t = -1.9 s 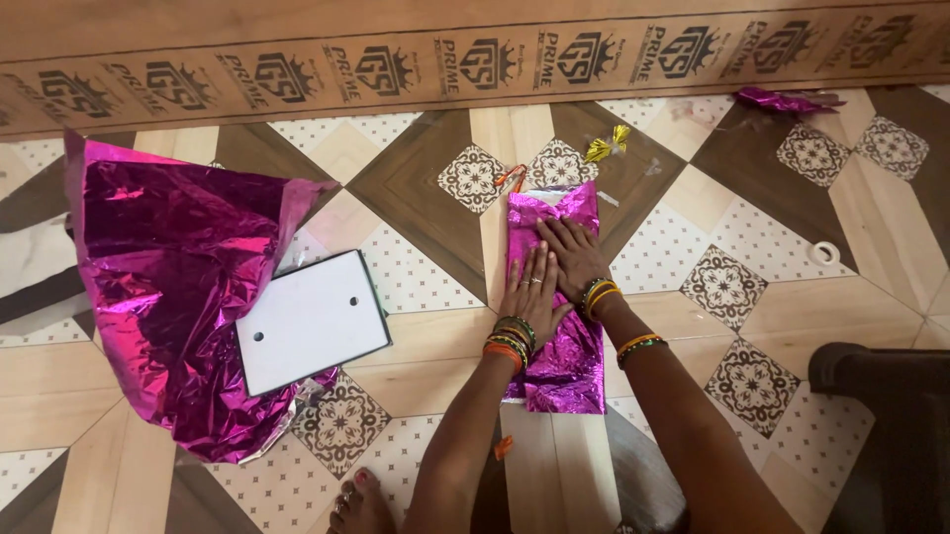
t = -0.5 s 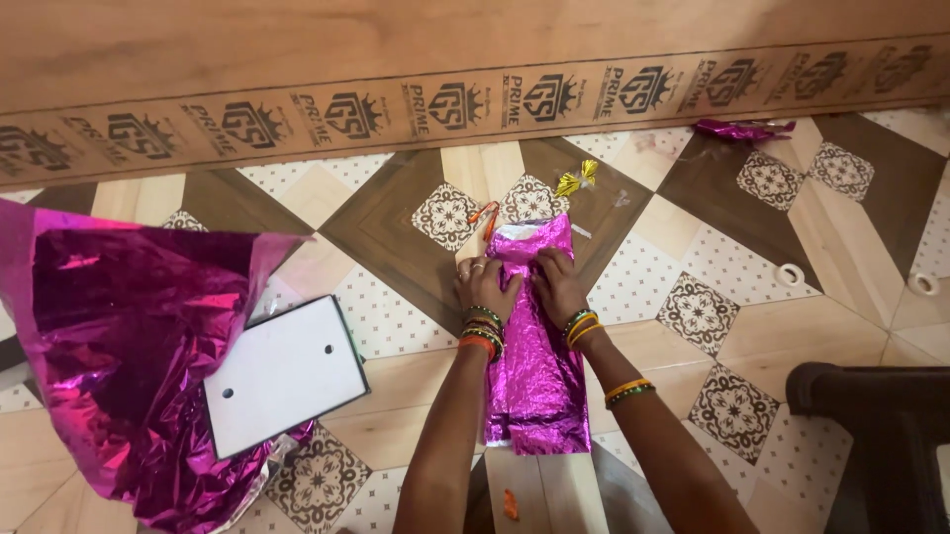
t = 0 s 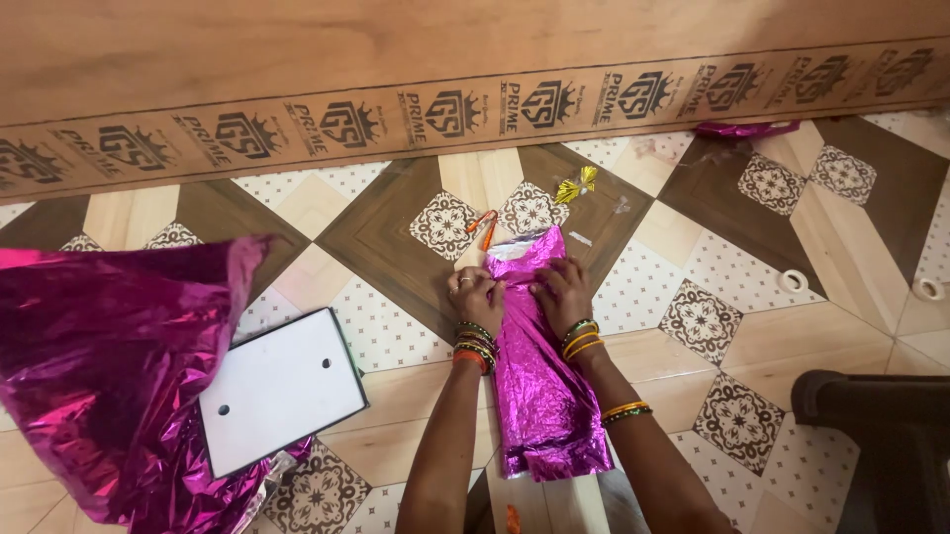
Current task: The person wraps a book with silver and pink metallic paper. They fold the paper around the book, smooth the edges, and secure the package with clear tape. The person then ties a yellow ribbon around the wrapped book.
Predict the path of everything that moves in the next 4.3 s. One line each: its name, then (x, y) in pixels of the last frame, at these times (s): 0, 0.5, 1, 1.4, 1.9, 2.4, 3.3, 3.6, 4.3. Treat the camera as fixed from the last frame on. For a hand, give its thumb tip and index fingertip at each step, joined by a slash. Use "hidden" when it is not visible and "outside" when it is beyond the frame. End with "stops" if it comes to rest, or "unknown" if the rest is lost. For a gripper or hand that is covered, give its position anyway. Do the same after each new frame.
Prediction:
book wrapped in pink foil: (540, 353) (540, 354) (542, 351) (542, 352) (547, 356) (546, 353) (546, 360) (547, 368) (547, 378)
left hand: (502, 282)/(495, 284) (494, 277)/(489, 268) (466, 245)/(462, 244) (532, 319)/(522, 285) (541, 298)/(518, 270) (541, 297)/(529, 269) (528, 296)/(518, 278) (523, 296)/(513, 285) (504, 303)/(474, 269)
right hand: (533, 287)/(539, 271) (532, 287)/(549, 262) (533, 281)/(539, 276) (533, 283)/(539, 277) (537, 281)/(549, 263) (556, 259)/(570, 233) (564, 256)/(559, 259) (572, 274)/(566, 276) (577, 314)/(568, 308)

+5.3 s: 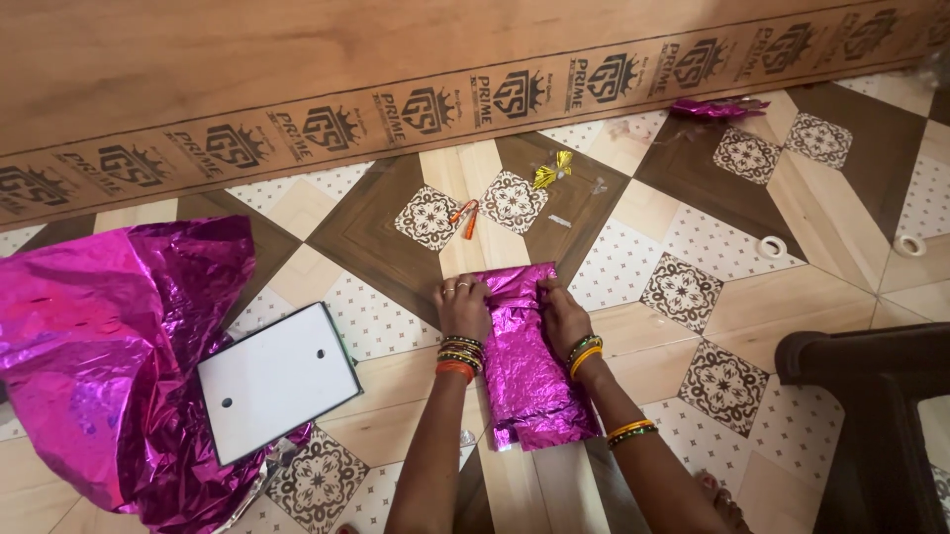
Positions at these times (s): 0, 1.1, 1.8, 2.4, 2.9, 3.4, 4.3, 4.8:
left hand: (480, 298)/(488, 292) (506, 327)/(497, 308) (538, 315)/(525, 278) (540, 325)/(537, 296) stops
right hand: (550, 306)/(545, 295) (550, 307)/(548, 302) (549, 307)/(546, 303) (548, 318)/(544, 310) (656, 327)/(668, 327) (644, 322)/(650, 325) (558, 301)/(556, 293) (554, 312)/(547, 302)

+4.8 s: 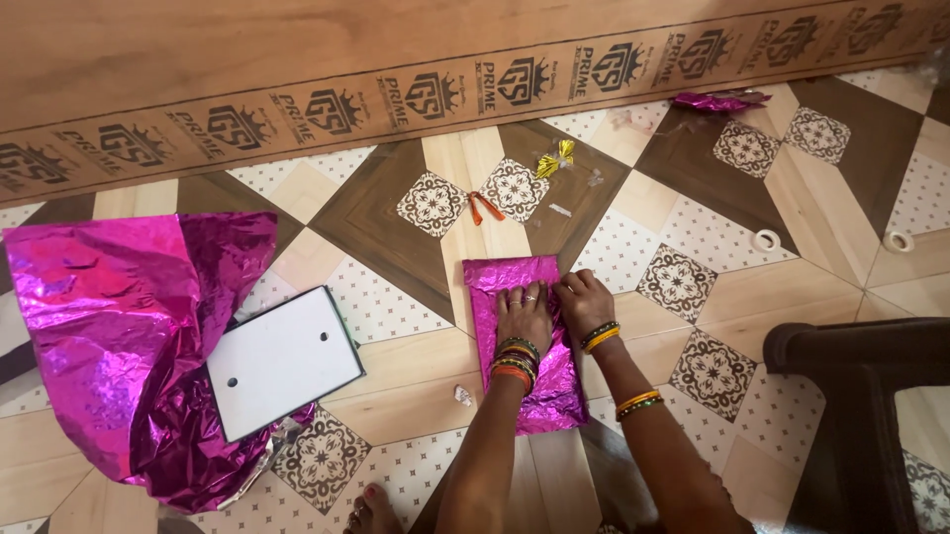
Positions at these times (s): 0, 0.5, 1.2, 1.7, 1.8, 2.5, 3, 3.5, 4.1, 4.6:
yellow ribbon bundle: (555, 159) (555, 159) (555, 159) (555, 159) (555, 159) (555, 159) (555, 159) (551, 160) (550, 201) (537, 251)
left hand: (545, 312)/(540, 281) (549, 308)/(541, 281) (545, 310)/(539, 280) (543, 309)/(538, 281) (542, 307)/(538, 280) (520, 300)/(517, 284) (509, 313)/(505, 294) (509, 312)/(505, 292) (513, 313)/(506, 292) (516, 318)/(510, 296)
right hand: (562, 296)/(555, 287) (568, 311)/(554, 286) (584, 289)/(583, 276) (557, 285)/(562, 284) (557, 285)/(561, 285) (557, 287)/(566, 281) (582, 238)/(591, 234) (557, 158)/(568, 163) (568, 202)/(570, 195) (562, 246)/(552, 236)

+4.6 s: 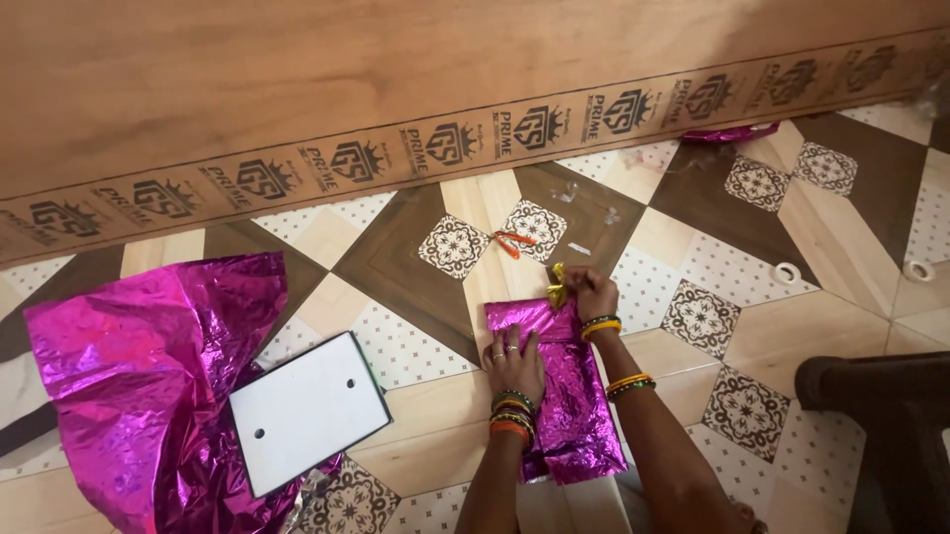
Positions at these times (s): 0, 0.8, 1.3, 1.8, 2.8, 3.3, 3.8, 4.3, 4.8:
orange-handled snips: (511, 242) (511, 242) (511, 242) (511, 242) (518, 236) (534, 241) (547, 315) (559, 354) (557, 373)
right hand: (581, 280)/(571, 271) (581, 182)/(585, 184) (578, 218)/(580, 214) (582, 285)/(581, 294) (522, 253)/(506, 248) (531, 238)/(529, 236) (571, 291)/(564, 295) (558, 326)/(562, 326) (553, 346)/(550, 346)

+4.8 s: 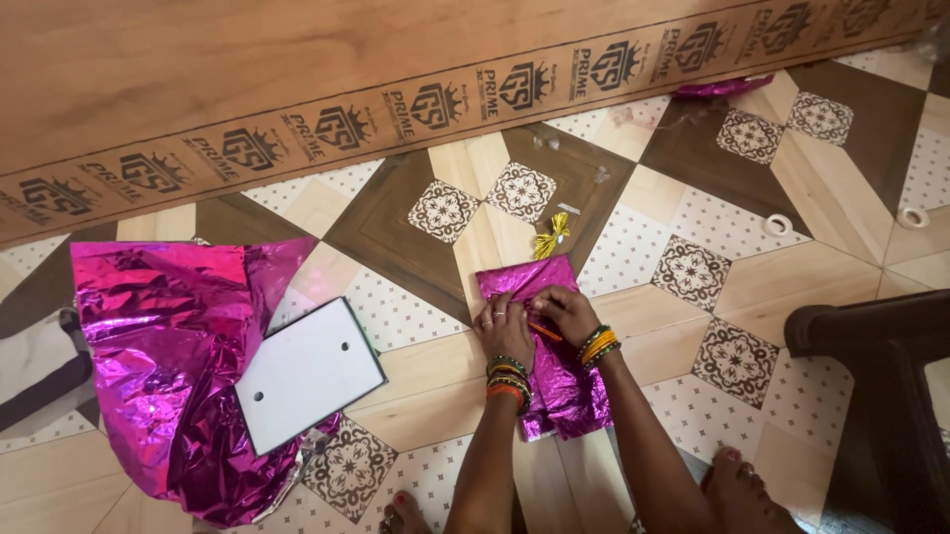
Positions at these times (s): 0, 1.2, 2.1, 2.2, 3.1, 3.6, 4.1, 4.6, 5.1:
orange-handled snips: (545, 326) (585, 270) (576, 255) stops
right hand: (541, 301)/(537, 301) (593, 258)/(594, 259) (531, 289)/(529, 287) (530, 290)/(528, 287) (529, 288)/(533, 284) (533, 295)/(536, 284) (535, 286)/(538, 282) (537, 292)/(534, 287) (592, 258)/(588, 251)

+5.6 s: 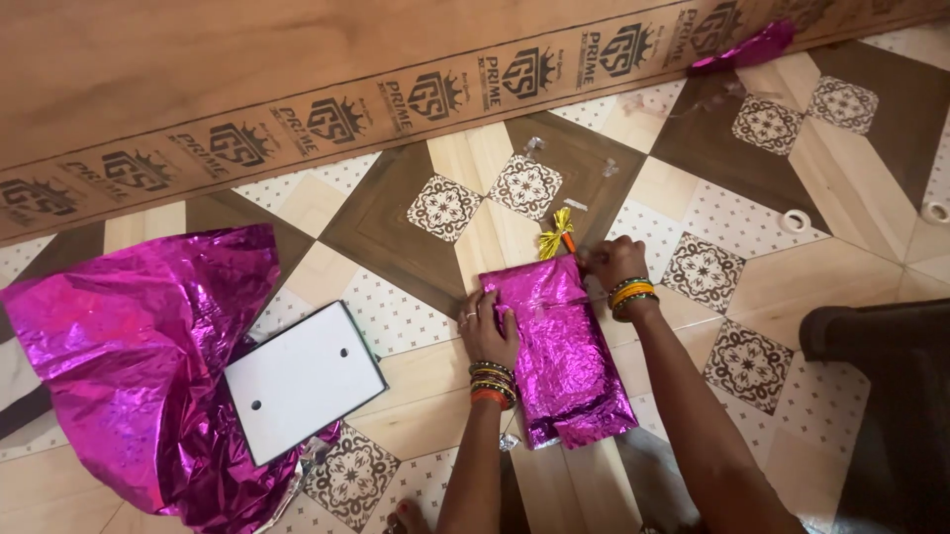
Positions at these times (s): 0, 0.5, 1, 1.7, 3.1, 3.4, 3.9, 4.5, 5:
left hand: (508, 309)/(494, 288) (504, 310)/(481, 289) (474, 290)/(471, 286) (479, 289)/(486, 280) (474, 286)/(482, 279) (480, 283)/(485, 279) (477, 278)/(485, 275) (478, 280)/(481, 274) (487, 284)/(486, 276)
right hand: (593, 258)/(593, 254) (605, 236)/(612, 212) (513, 301)/(503, 285) (505, 293)/(505, 289) (503, 303)/(505, 295) (503, 302)/(505, 296) (493, 311)/(503, 289) (493, 291)/(493, 278) (498, 290)/(492, 278)

